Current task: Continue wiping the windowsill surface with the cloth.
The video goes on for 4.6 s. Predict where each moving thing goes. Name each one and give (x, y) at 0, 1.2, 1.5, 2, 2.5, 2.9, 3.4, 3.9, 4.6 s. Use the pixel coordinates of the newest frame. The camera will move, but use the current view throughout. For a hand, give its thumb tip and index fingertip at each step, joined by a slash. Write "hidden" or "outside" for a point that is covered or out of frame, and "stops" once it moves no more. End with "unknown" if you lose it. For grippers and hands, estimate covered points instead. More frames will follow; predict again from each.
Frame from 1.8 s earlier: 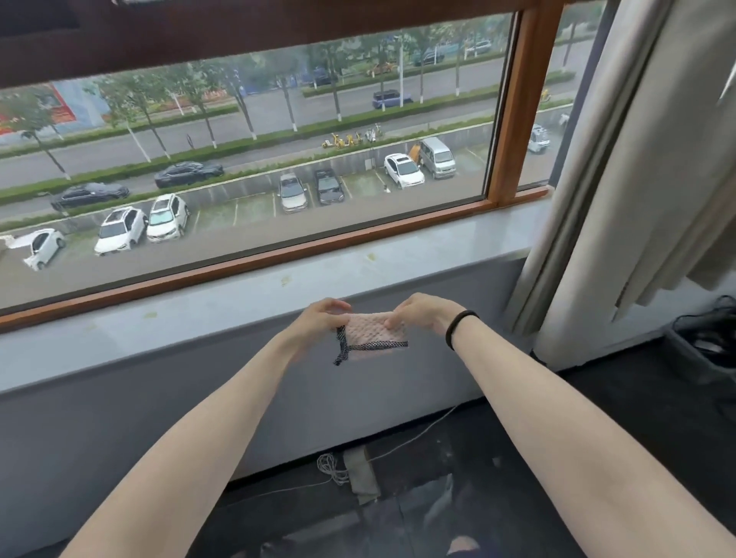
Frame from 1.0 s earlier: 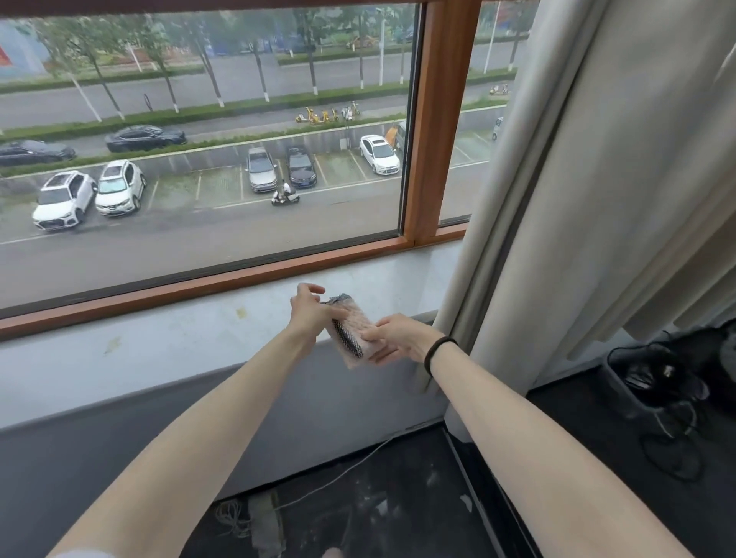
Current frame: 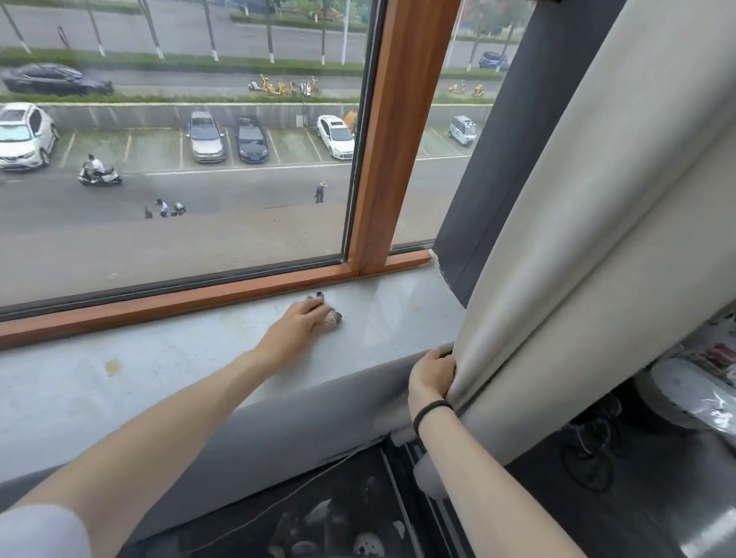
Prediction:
pink cloth with dark trim: (324, 314) (414, 296) (420, 295) (417, 319) (417, 289) (428, 275) (433, 279) (448, 320) (469, 332)
beige curtain: (598, 236) (598, 229) (601, 238) (588, 254) (603, 261) (613, 268) (621, 265) (614, 268) (610, 264)
left hand: (328, 321)/(331, 313) (409, 308)/(417, 303) (418, 310)/(422, 310) (394, 331)/(415, 321) (398, 302)/(413, 304) (412, 289)/(429, 282) (421, 299)/(436, 286) (422, 331)/(450, 326) (438, 341)/(476, 337)
right hand: (439, 350)/(447, 361) (454, 335)/(460, 344) (453, 333)/(460, 344) (459, 334)/(455, 352) (459, 340)/(455, 342) (457, 341)/(459, 341) (457, 338)/(453, 340) (458, 339)/(451, 341) (477, 338)/(471, 348)

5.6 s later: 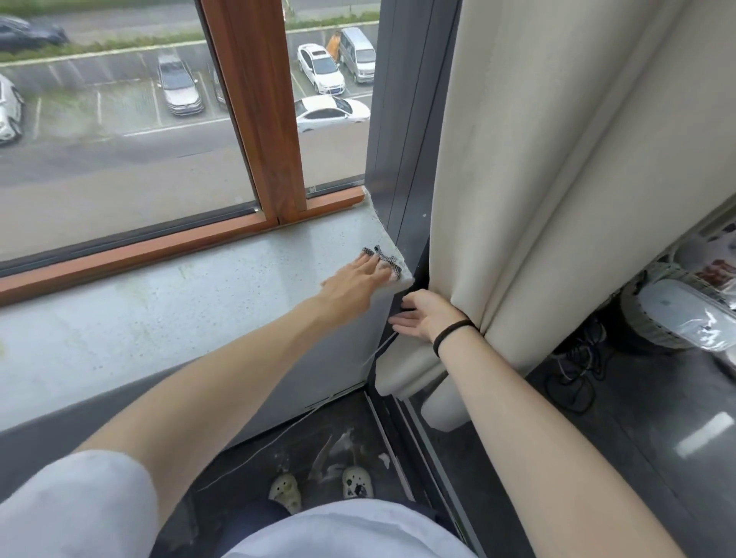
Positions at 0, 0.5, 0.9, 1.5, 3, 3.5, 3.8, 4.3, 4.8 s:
pink cloth with dark trim: (381, 265) (358, 256) (348, 174) (323, 195) (305, 237) (306, 271) (254, 245) (282, 267) (261, 251)
beige curtain: (558, 178) (536, 164) (558, 161) (570, 166) (531, 175) (531, 162) (528, 166) (516, 167) (512, 168)
left hand: (354, 287)/(385, 272) (336, 277)/(358, 270) (342, 197)/(354, 187) (340, 203)/(336, 194) (300, 257)/(319, 252) (283, 296)/(314, 270) (258, 266)/(277, 250) (273, 291)/(289, 267) (252, 279)/(271, 254)
right hand: (404, 303)/(399, 307) (383, 269)/(371, 275) (381, 278)/(386, 281) stops

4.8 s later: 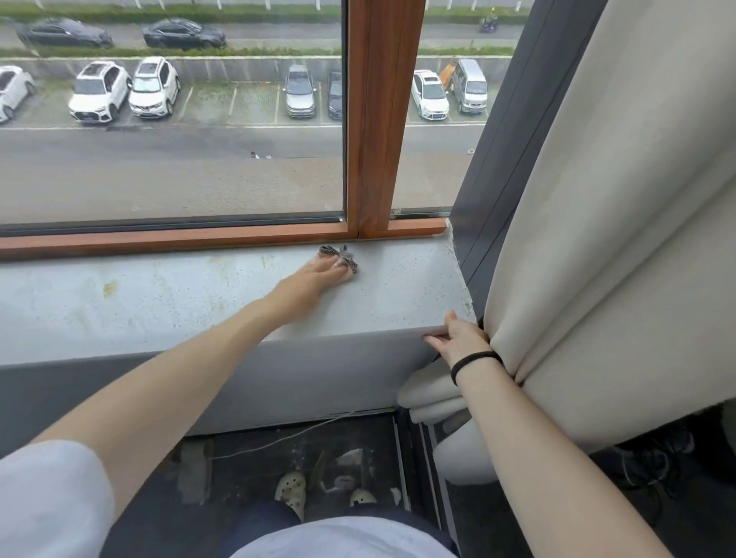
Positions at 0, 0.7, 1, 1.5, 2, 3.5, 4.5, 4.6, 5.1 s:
pink cloth with dark trim: (337, 260) (373, 286) (349, 286) (279, 291) (265, 306) (275, 279) (281, 254) (310, 254) (256, 252)
beige curtain: (621, 236) (612, 248) (623, 253) (591, 277) (468, 262) stops
left hand: (323, 284)/(346, 265) (345, 322)/(381, 294) (329, 317)/(357, 285) (288, 314)/(295, 291) (253, 333)/(268, 302) (252, 298)/(282, 275) (266, 270)/(285, 270) (300, 275)/(313, 270) (238, 275)/(260, 254)
right hand: (445, 314)/(450, 324) (445, 313)/(449, 323) (448, 313)/(447, 320) (386, 295)/(384, 311) (305, 317)/(328, 269) (302, 312)/(330, 273) (304, 312)/(340, 253) (305, 312)/(347, 253) (307, 313)/(352, 253)

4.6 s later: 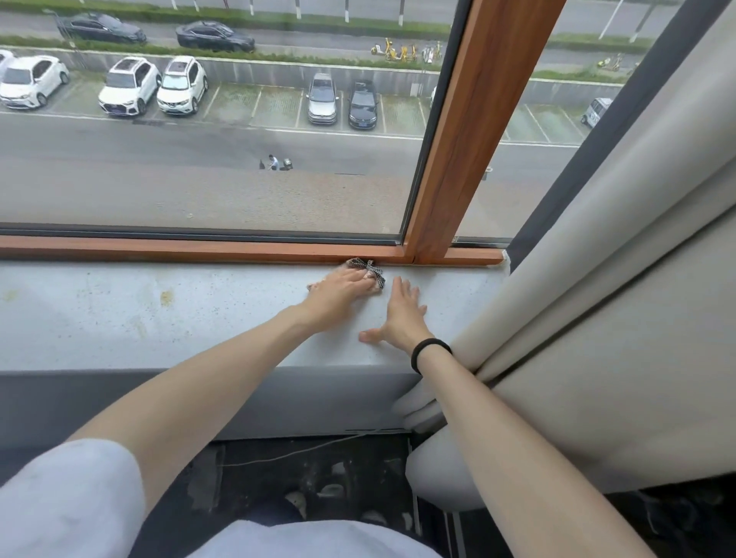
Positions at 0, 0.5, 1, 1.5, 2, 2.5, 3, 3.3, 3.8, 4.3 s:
pink cloth with dark trim: (365, 275) (312, 269) (382, 248) (380, 249) (308, 247) (375, 248) (347, 255) (259, 254) (227, 268) (246, 290)
left hand: (354, 296)/(366, 291) (292, 291)/(315, 271) (373, 276)/(384, 262) (381, 272)/(395, 255) (301, 267)/(322, 250) (374, 268)/(381, 268) (336, 274)/(345, 272) (247, 277)/(264, 273) (218, 297)/(246, 270) (248, 320)/(268, 289)

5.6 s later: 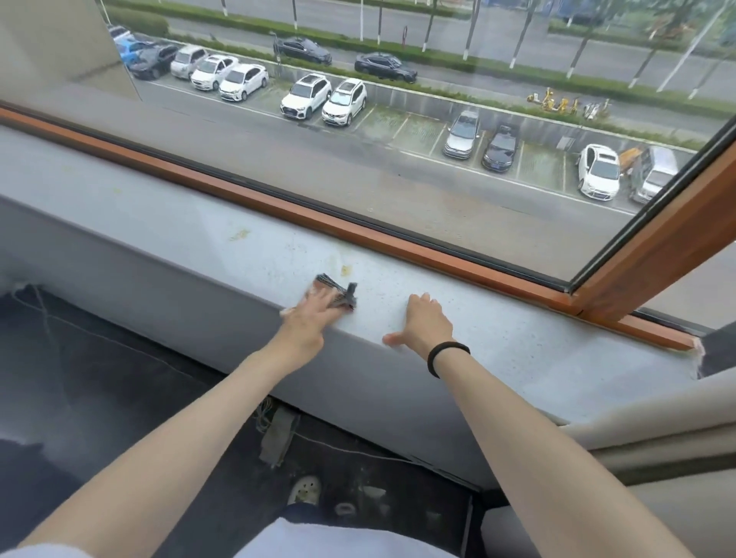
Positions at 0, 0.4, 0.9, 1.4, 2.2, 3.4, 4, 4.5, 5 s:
pink cloth with dark trim: (333, 293) (340, 287) (339, 289) (325, 265) (333, 269) (358, 263) (400, 259) (397, 252) (353, 239)
left hand: (304, 324)/(347, 299) (311, 315)/(355, 292) (294, 311)/(348, 291) (296, 286)/(338, 273) (304, 285)/(344, 277) (336, 276)/(370, 272) (378, 274)/(400, 272) (380, 265)/(406, 262) (327, 257)/(364, 249)
right hand: (383, 336)/(411, 308) (381, 337)/(415, 300) (382, 336)/(416, 299) (380, 336)/(413, 304) (370, 338)/(404, 304) (355, 340)/(393, 298) (351, 343)/(390, 300) (349, 339)/(387, 297) (346, 342)/(384, 308)

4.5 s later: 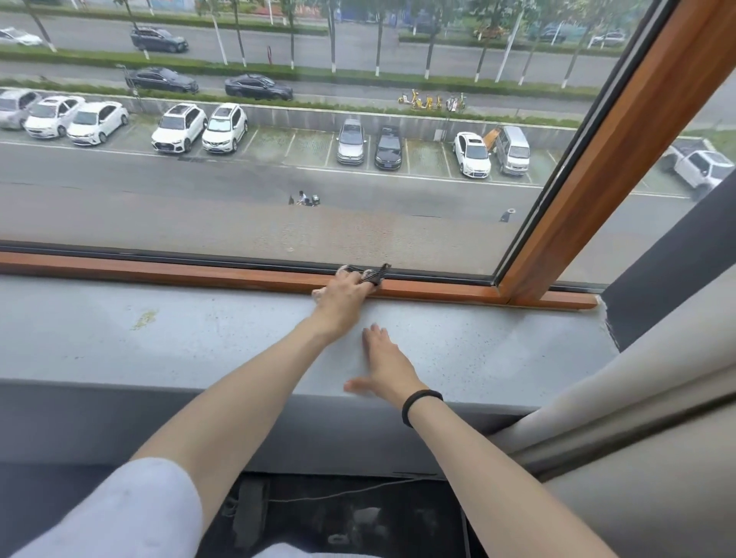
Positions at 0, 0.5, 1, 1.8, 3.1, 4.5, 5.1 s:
pink cloth with dark trim: (362, 277) (312, 277) (331, 281) (189, 295) (233, 310) (225, 356) (110, 348)
left hand: (349, 296)/(372, 285) (289, 303)/(327, 283) (319, 298)/(327, 297) (180, 322)/(205, 294) (227, 327)/(248, 317) (213, 396)/(239, 364) (99, 384)/(136, 341)
right hand: (344, 383)/(367, 326) (341, 388)/(366, 338) (345, 384)/(367, 330) (269, 353)/(295, 319) (254, 372)/(280, 312) (268, 347)/(281, 320) (251, 368)/(280, 309)

